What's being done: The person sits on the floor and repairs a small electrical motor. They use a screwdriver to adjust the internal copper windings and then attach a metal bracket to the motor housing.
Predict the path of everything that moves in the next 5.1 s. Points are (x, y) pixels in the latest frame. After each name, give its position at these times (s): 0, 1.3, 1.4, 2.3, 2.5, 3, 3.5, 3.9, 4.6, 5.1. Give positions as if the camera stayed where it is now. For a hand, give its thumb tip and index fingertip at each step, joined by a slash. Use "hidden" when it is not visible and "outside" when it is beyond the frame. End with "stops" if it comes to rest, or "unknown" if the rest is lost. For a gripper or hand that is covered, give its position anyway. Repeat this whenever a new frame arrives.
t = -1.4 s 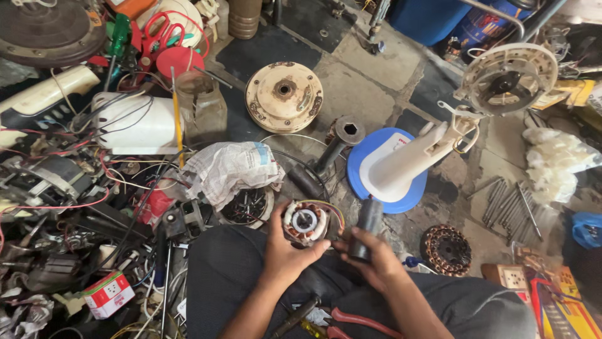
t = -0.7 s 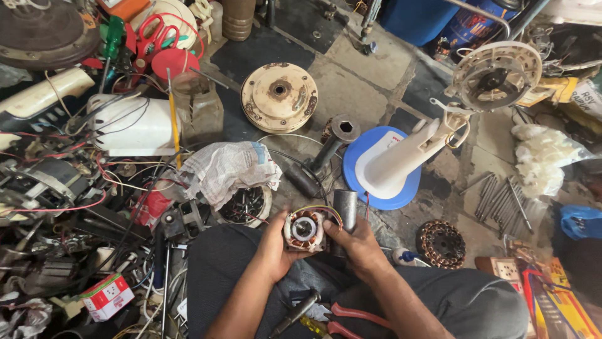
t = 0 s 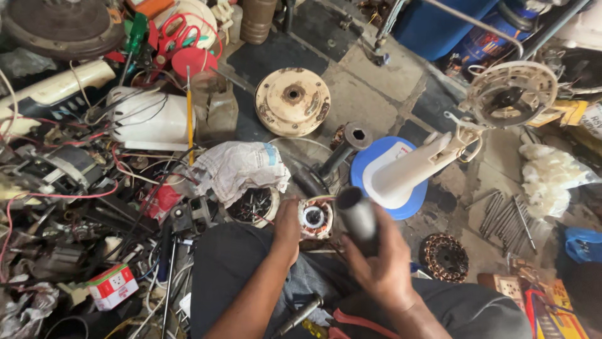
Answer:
copper-wound motor stator with coloured wires: (315, 218) (311, 224) (309, 225) (252, 212) (305, 205) (360, 207) (349, 216) (341, 225) (346, 230) (323, 211)
short dark metal pipe: (358, 219) (349, 230) stops
motor rotor with steel shaft: (314, 218) (334, 235) (336, 235) (360, 208) (353, 203) (365, 218) stops
left hand: (292, 203)/(302, 201) (278, 202)/(318, 199) (282, 200)/(328, 201) (227, 203)/(244, 191) (302, 211)/(276, 184) (335, 194)/(314, 173) (331, 193)/(310, 185) (319, 191)/(305, 189) (344, 193)/(327, 193) (295, 189)/(291, 180)
right hand: (343, 235)/(373, 200) (343, 242)/(343, 232) (343, 242)/(343, 233) (368, 225)/(369, 225) (360, 222)/(361, 212) (377, 250)/(387, 232) (344, 281)/(347, 254) (342, 276)/(348, 246) (348, 236)/(339, 235) (342, 223)/(317, 236)

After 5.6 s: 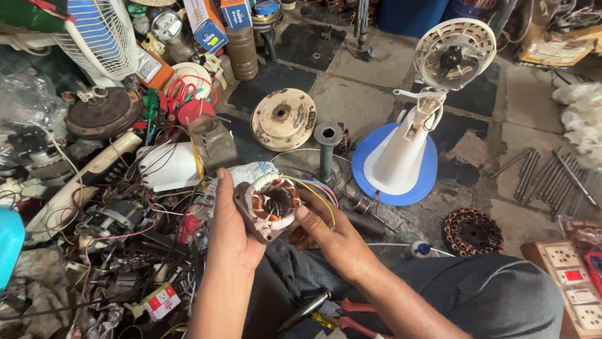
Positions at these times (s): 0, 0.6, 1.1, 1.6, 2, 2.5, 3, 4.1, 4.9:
copper-wound motor stator with coloured wires: (271, 204) (273, 206) (275, 221) (319, 257) (298, 228) (301, 212) (345, 194) (273, 180) (276, 175)
small white bottle with blue nozzle: (420, 250) (420, 250) (420, 250) (420, 250) (420, 250) (420, 250) (420, 250) (393, 226) (452, 190)
left hand: (219, 173)/(258, 173) (225, 189)/(265, 181) (236, 182)/(261, 183) (301, 200)/(326, 220) (266, 217)/(291, 201) (269, 186)/(303, 195) (301, 164)/(349, 174) (236, 163)/(275, 157) (243, 158)/(264, 158)
right hand: (301, 211)/(291, 192) (296, 217)/(293, 193) (316, 268)/(318, 238) (333, 242)/(326, 222) (318, 219)/(313, 212) (428, 274)/(415, 262) (425, 276)/(418, 262) (389, 244)/(402, 223) (462, 188)/(493, 188)

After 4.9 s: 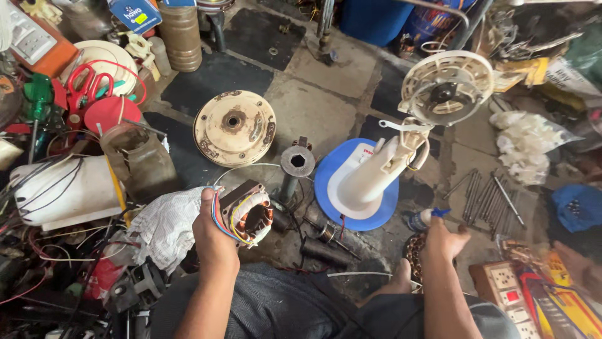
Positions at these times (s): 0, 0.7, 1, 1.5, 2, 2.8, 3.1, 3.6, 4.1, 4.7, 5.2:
copper-wound motor stator with coloured wires: (247, 214) (330, 177) (331, 166) (358, 254) (378, 257) (388, 291) (382, 308) (390, 307) (390, 317) (354, 264) (323, 179)
left hand: (204, 194)/(231, 189) (309, 138)/(315, 168) (303, 150)/(294, 137) (328, 219)/(314, 210) (363, 235)/(352, 207) (394, 321)/(372, 252) (368, 317)/(369, 259) outside/(383, 271) (383, 336)/(389, 299) (362, 278)/(341, 246) (319, 200)/(325, 171)
right hand: (434, 219)/(460, 220) (333, 185)/(349, 147) (337, 172)/(334, 165) (369, 264)/(355, 240) (387, 246)/(379, 225) (390, 303)/(391, 260) (403, 322)/(395, 288) (397, 302)/(392, 283) outside/(367, 291) (406, 311)/(402, 289) (392, 310)/(386, 289)

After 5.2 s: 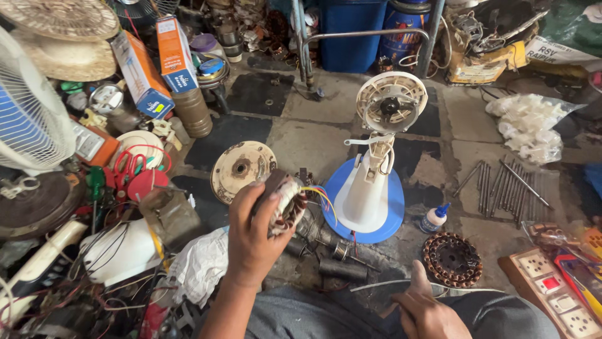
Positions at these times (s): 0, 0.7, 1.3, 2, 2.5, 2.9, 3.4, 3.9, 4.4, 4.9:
copper-wound motor stator with coloured wires: (283, 203) (280, 181) (281, 182) (284, 186) (286, 183) (290, 187) (288, 195) (291, 188) (296, 193) (296, 191)
thin metal hand file: hidden hidden hidden hidden hidden hidden (362, 331) (353, 304) (319, 226) (309, 211)
left hand: (290, 221)/(274, 197) (290, 200)/(272, 171) (289, 207)/(273, 169) (275, 167)/(274, 161) (277, 161)/(278, 158) (287, 171)/(285, 156) (280, 162)/(282, 170) (291, 154)/(286, 168) (307, 164)/(301, 170) (304, 159)/(301, 168)
right hand: (407, 317)/(397, 296) (374, 309)/(364, 282) (299, 230)/(290, 199) (372, 290)/(367, 264) (375, 291)/(375, 290) (381, 276)/(381, 272) outside/(365, 330) (381, 326)/(378, 307) (343, 263)/(332, 233) (333, 241)/(322, 223)

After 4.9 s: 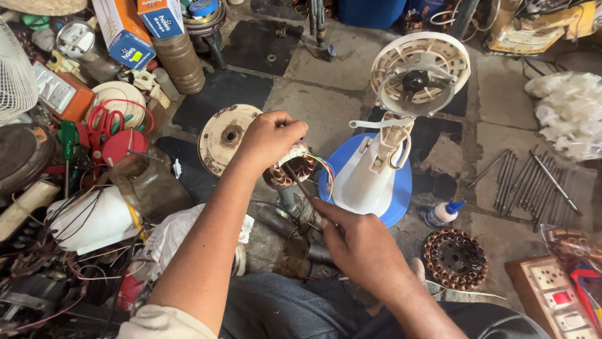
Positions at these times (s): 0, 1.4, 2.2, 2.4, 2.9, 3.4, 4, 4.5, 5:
thin metal hand file: (304, 190) (295, 173) (296, 177) (294, 174) (294, 176) (292, 179) (300, 180) (291, 179) (288, 172)
right hand: (328, 228)/(318, 205) (309, 202)/(300, 184) (313, 204)/(304, 182) (306, 201)/(299, 181) (314, 208)/(309, 183) (307, 204)/(303, 186) (318, 209)/(312, 183) (302, 203)/(294, 180) (300, 197)/(295, 179)

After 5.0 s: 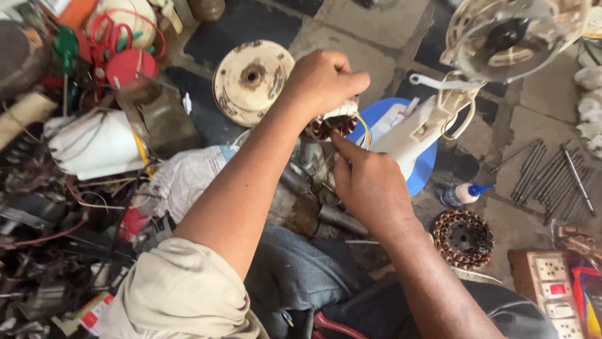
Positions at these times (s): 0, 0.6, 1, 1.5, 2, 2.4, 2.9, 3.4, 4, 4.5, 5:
thin metal hand file: (329, 129) (330, 127) (330, 123) (331, 127) (330, 125) (342, 128) (332, 126) (332, 134) (330, 128) (335, 135) (328, 137)
right hand: (339, 160)/(334, 139) (337, 158)/(332, 134) (337, 157)/(333, 134) (338, 158)/(334, 136) (338, 157)/(334, 134) (350, 160)/(348, 133) (342, 160)/(337, 138) (338, 157)/(333, 131) (339, 159)/(335, 135) (338, 156)/(333, 131) (334, 160)/(330, 133)

